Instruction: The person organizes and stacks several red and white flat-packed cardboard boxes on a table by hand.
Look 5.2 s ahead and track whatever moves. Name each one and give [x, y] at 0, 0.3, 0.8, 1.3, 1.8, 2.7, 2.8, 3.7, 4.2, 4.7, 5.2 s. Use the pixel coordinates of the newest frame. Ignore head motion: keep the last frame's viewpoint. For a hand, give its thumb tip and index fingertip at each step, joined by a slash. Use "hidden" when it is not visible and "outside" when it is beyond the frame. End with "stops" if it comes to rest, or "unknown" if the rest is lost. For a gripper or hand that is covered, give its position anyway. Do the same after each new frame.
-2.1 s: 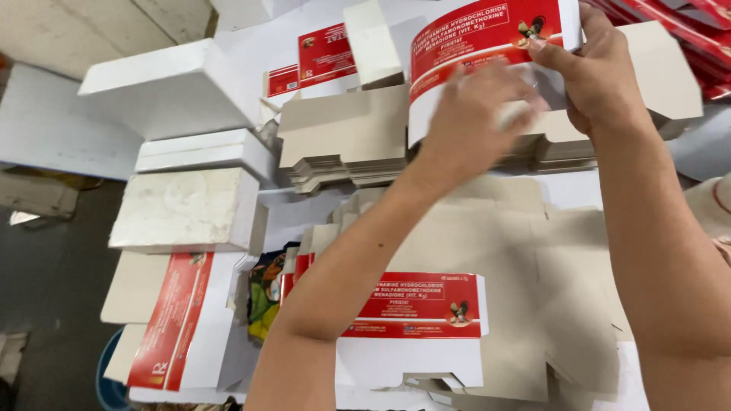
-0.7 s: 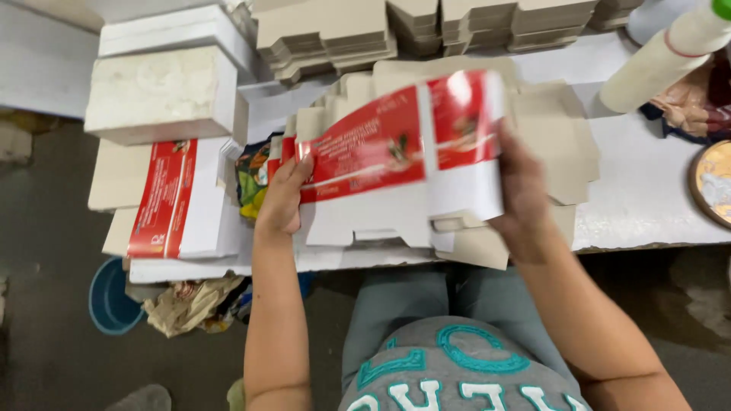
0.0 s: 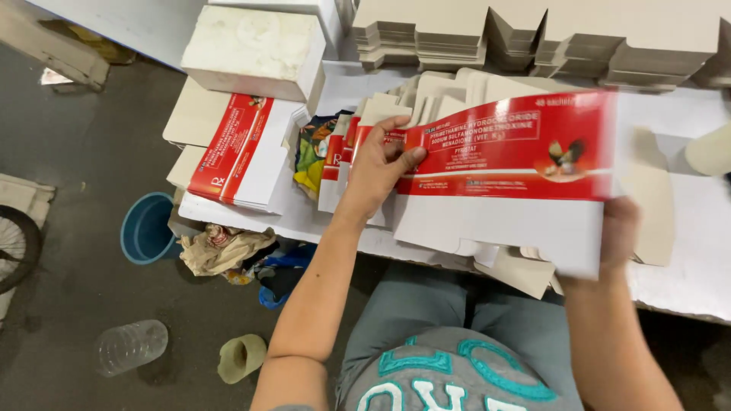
small bunch of red and white flat boxes: [503, 177] [604, 168] [596, 163] [588, 153] [505, 173] [604, 153] [588, 159] [522, 147] [590, 124] [535, 163] [492, 192]
left hand: [422, 147]/[408, 119] [388, 147]/[367, 97] [401, 151]/[374, 109] [401, 140]/[378, 100] [422, 147]/[408, 119] [381, 153]/[356, 103] [383, 151]/[365, 95] [379, 137]/[405, 146] [392, 164]/[374, 164] [383, 173]/[386, 133] [409, 165]/[397, 124]
right hand: [611, 173]/[581, 136] [670, 159]/[630, 145] [695, 156]/[653, 135] [669, 152]/[633, 137] [602, 177]/[581, 141] [653, 150]/[619, 136] [635, 152]/[606, 139] [619, 150]/[577, 133] [654, 130]/[609, 118] unknown

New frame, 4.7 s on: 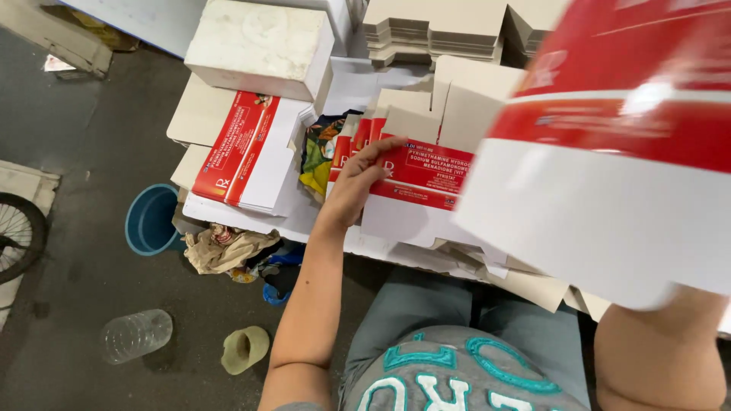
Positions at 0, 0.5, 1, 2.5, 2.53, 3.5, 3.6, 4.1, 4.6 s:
small bunch of red and white flat boxes: [549, 168] [502, 196] [489, 193] hidden hidden hidden hidden hidden hidden
stack of red and white flat boxes: [457, 177] [457, 177] [457, 177] [516, 202] [513, 202] [481, 189] [494, 183] [514, 165] [515, 166]
left hand: [389, 174]/[393, 131] [417, 166]/[405, 122] [410, 168]/[398, 126] [420, 212]/[398, 178] [420, 214]/[402, 180] [387, 193]/[342, 162] [389, 199]/[347, 164] [404, 212]/[387, 181] [399, 234]/[390, 195]

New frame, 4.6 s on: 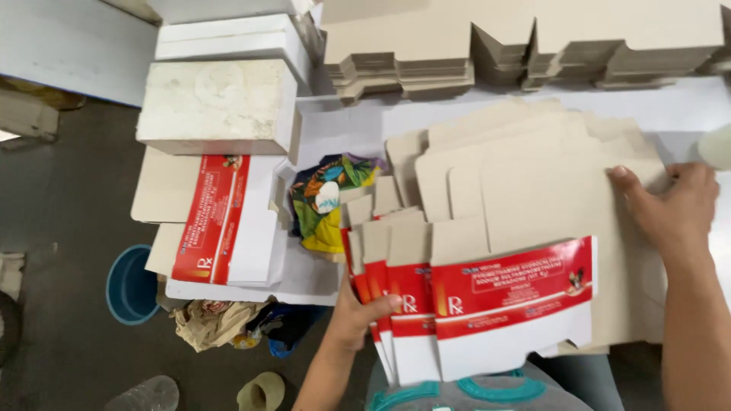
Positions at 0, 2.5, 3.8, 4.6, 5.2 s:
stack of red and white flat boxes: [503, 240] [544, 205] [587, 286] [555, 282] [561, 287]
left hand: [395, 298]/[377, 251] [369, 315]/[367, 258] [386, 157]/[435, 186] [371, 143]/[415, 161] [382, 149]/[413, 162]
right hand: [619, 181]/[675, 182] outside outside [696, 282]/outside outside

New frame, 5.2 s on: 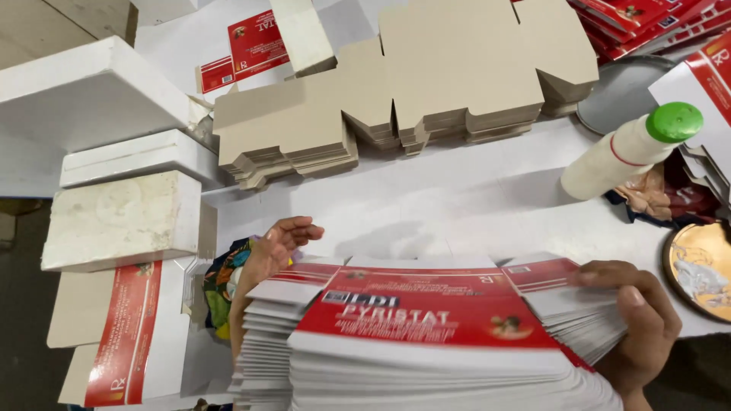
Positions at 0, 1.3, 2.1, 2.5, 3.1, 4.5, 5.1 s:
stack of red and white flat boxes: [428, 337] [419, 308] [408, 318] [407, 328] [417, 327] [412, 329] [411, 330]
left hand: [266, 229]/[308, 229] [254, 229]/[307, 234] [273, 290]/[305, 280] [243, 257]/[280, 240] [259, 254]/[312, 264] stops
right hand: [636, 304]/[597, 301] [535, 306]/[577, 251] [544, 335]/[540, 291] [539, 338]/[544, 288] [537, 333]/[583, 252] [529, 330]/[556, 266] [526, 328]/[555, 266]

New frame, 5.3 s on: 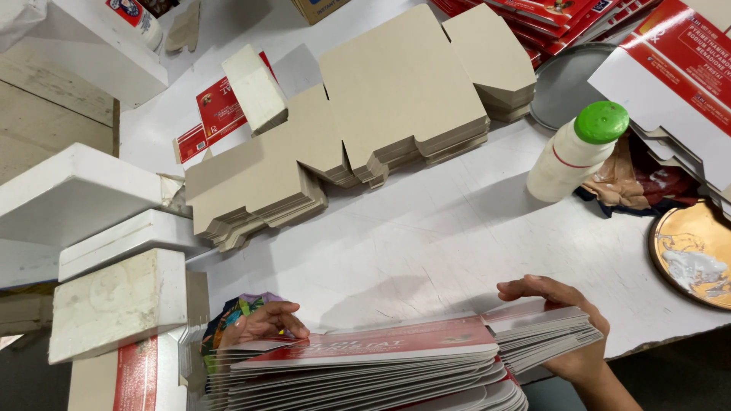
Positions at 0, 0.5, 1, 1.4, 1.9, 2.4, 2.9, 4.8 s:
stack of red and white flat boxes: [394, 363] [393, 363] [393, 363] [396, 363] [393, 363] [401, 360] [402, 362] outside
left hand: [241, 313]/[295, 308] [239, 312]/[295, 307] [240, 313]/[295, 307] [240, 313]/[295, 308] [240, 314]/[294, 308] [232, 319]/[279, 302] [227, 327]/[273, 330] unknown
right hand: [510, 345]/[529, 276] [509, 344]/[529, 274] [509, 344]/[529, 275] [510, 344]/[530, 276] [508, 345]/[529, 275] [524, 358]/[547, 269] [531, 357]/[529, 312] outside/[606, 401]

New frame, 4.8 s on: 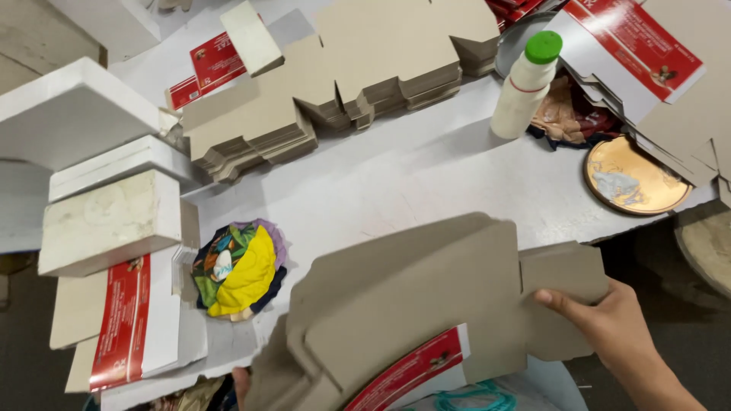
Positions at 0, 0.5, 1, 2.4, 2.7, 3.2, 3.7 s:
stack of red and white flat boxes: [423, 320] [415, 307] [412, 276] [416, 268] [415, 259] [412, 274] [416, 275]
right hand: [540, 293]/[553, 291] [516, 266]/[536, 270] [509, 243]/[527, 234] [515, 253]/[536, 191] [511, 234]/[531, 175] [518, 247]/[525, 207] [521, 245]/[529, 205]

